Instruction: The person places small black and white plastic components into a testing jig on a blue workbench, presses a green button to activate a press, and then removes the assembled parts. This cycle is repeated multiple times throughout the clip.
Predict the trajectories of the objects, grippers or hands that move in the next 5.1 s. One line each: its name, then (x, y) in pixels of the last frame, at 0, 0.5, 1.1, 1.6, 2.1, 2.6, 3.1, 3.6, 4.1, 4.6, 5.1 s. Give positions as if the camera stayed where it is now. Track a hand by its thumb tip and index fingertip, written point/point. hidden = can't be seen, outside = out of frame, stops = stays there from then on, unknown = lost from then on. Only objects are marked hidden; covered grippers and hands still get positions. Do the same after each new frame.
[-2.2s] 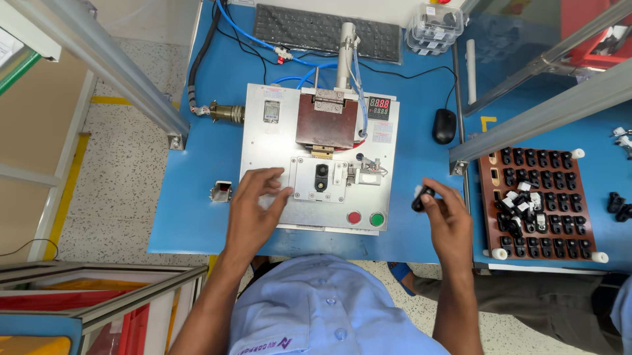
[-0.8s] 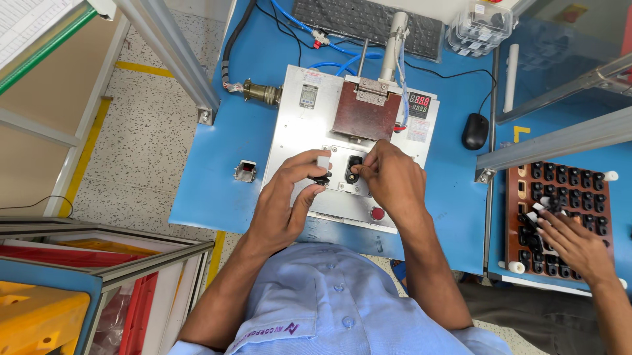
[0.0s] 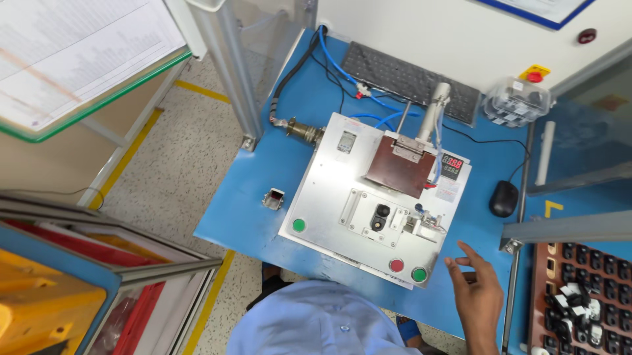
black and white plastic component: (568, 250) (568, 250) (568, 250) (568, 250) (568, 250) (568, 250) (568, 250) (568, 250) (568, 250) (586, 267) (611, 288)
left hand: (58, 270)/(44, 277) (312, 217)/(307, 198) (303, 224)/(301, 204) (322, 211)/(301, 196) (322, 212)/(309, 216) (320, 210)/(306, 216) (318, 211)/(306, 216) (310, 218)/(311, 213) (309, 220)/(312, 208) (312, 221)/(317, 208) (332, 218)/(331, 201)
right hand: (445, 261)/(461, 242) (436, 270)/(424, 266) (425, 276)/(418, 268) (414, 218)/(413, 207) (395, 211)/(403, 192) (393, 210)/(402, 192) (400, 215)/(396, 208) (435, 265)/(432, 255) (435, 267)/(427, 257) (588, 242)/(598, 243) (622, 272)/outside

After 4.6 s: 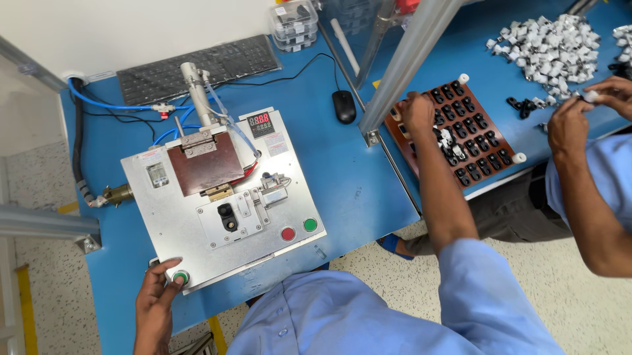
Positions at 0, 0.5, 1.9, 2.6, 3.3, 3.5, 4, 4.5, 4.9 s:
black and white plastic component: (227, 217) (227, 217) hidden hidden (199, 324) (201, 314) (186, 288) (189, 274) (153, 292)
black and white plastic component: (405, 125) (416, 134) (239, 218) (256, 196) (223, 223) stops
left hand: (183, 279)/(178, 263) (174, 275)/(157, 262) (285, 268)/(286, 237) (275, 272)/(283, 245) (188, 328)/(170, 290) (186, 326)/(163, 291) (166, 307)/(152, 291) (160, 310)/(128, 308) (86, 331)/(100, 305)
right hand: (399, 103)/(406, 98) (409, 118)/(418, 111) (229, 220)/(223, 210) (247, 199)/(241, 186) (216, 224)/(220, 205) (223, 221)/(230, 211) (224, 223)/(232, 212) (227, 218)/(233, 210) (227, 218)/(235, 208)

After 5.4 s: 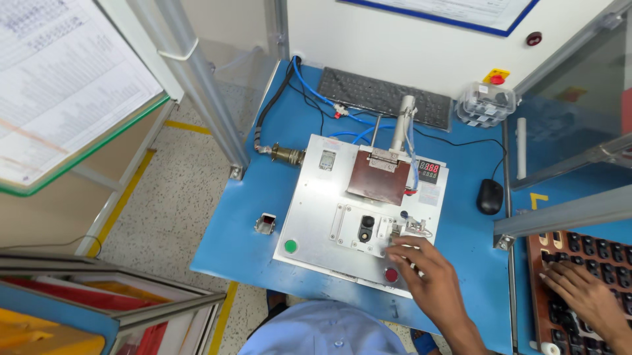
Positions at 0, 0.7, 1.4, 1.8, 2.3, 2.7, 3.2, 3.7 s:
right hand: (397, 259)/(392, 247) (417, 276)/(412, 273) (433, 271)/(444, 258) (379, 235)/(382, 220) (375, 222)/(384, 204) (374, 216)/(378, 199) (379, 228)/(372, 224) (418, 280)/(420, 275)

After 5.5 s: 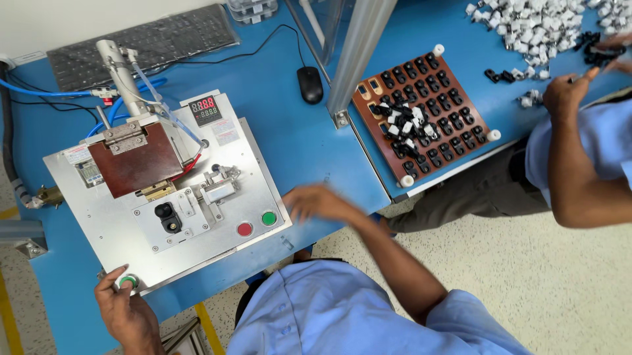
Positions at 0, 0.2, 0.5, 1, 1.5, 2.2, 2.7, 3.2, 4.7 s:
black and white plastic component: (168, 218) (168, 218) (168, 218) (153, 220) (77, 284) hidden hidden (127, 311) hidden
black and white plastic component: hidden hidden hidden (180, 207) (167, 224) (172, 216) (172, 219) (170, 219) (167, 226)
left hand: (129, 283)/(122, 272) (134, 279)/(126, 268) (138, 278)/(131, 265) (138, 232)/(117, 218) (34, 318)/(31, 295) (237, 251)/(235, 228) (145, 322)/(129, 286) (98, 341)/(87, 310) unknown
right hand: (294, 197)/(287, 197) (395, 107)/(395, 103) (407, 96)/(411, 84) (180, 205)/(165, 187) (164, 226)/(156, 208) (172, 212)/(158, 203) (171, 217)/(176, 204) (171, 216)/(171, 205) (198, 251)/(187, 242)

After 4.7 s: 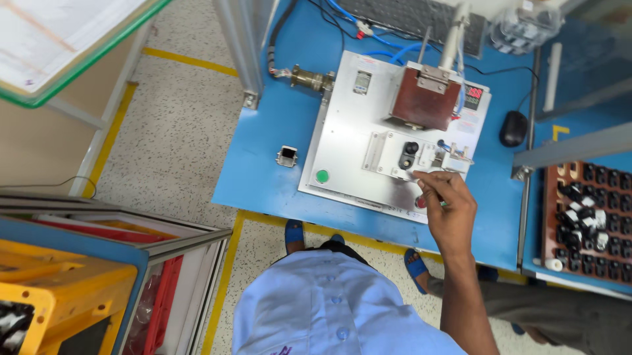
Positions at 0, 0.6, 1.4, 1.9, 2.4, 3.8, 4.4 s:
right hand: (426, 183)/(426, 171) (451, 191)/(445, 182) (442, 198)/(443, 190) (437, 206)/(441, 193) (435, 206)/(442, 195) (448, 196)/(437, 189) (589, 177)/(609, 174)

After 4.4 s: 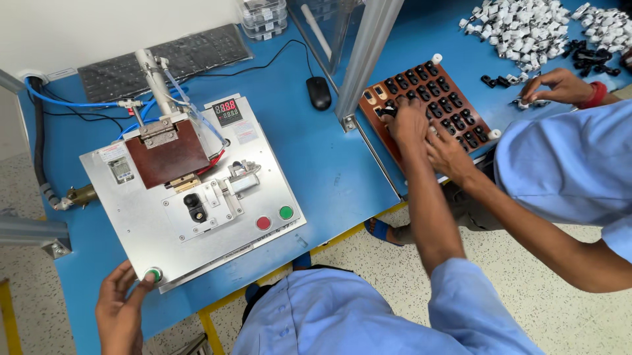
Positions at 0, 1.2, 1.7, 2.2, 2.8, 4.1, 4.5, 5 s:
black and white plastic component: (196, 208) (97, 255) (120, 295) (134, 291) hidden (119, 289) (103, 316) (105, 326)
left hand: (148, 278)/(129, 264) (84, 266)/(64, 258) (133, 282)/(120, 280) (140, 278)/(133, 275) (254, 258)/(253, 229) (134, 278)/(114, 278) (102, 324)/(60, 346) (93, 352)/outside
right hand: (387, 115)/(397, 104) (272, 254)/(249, 233) (191, 221)/(180, 204) (181, 220)/(180, 200) (188, 220)/(188, 200) (192, 213)/(199, 196) (186, 214)/(193, 196) (181, 215)/(188, 195)

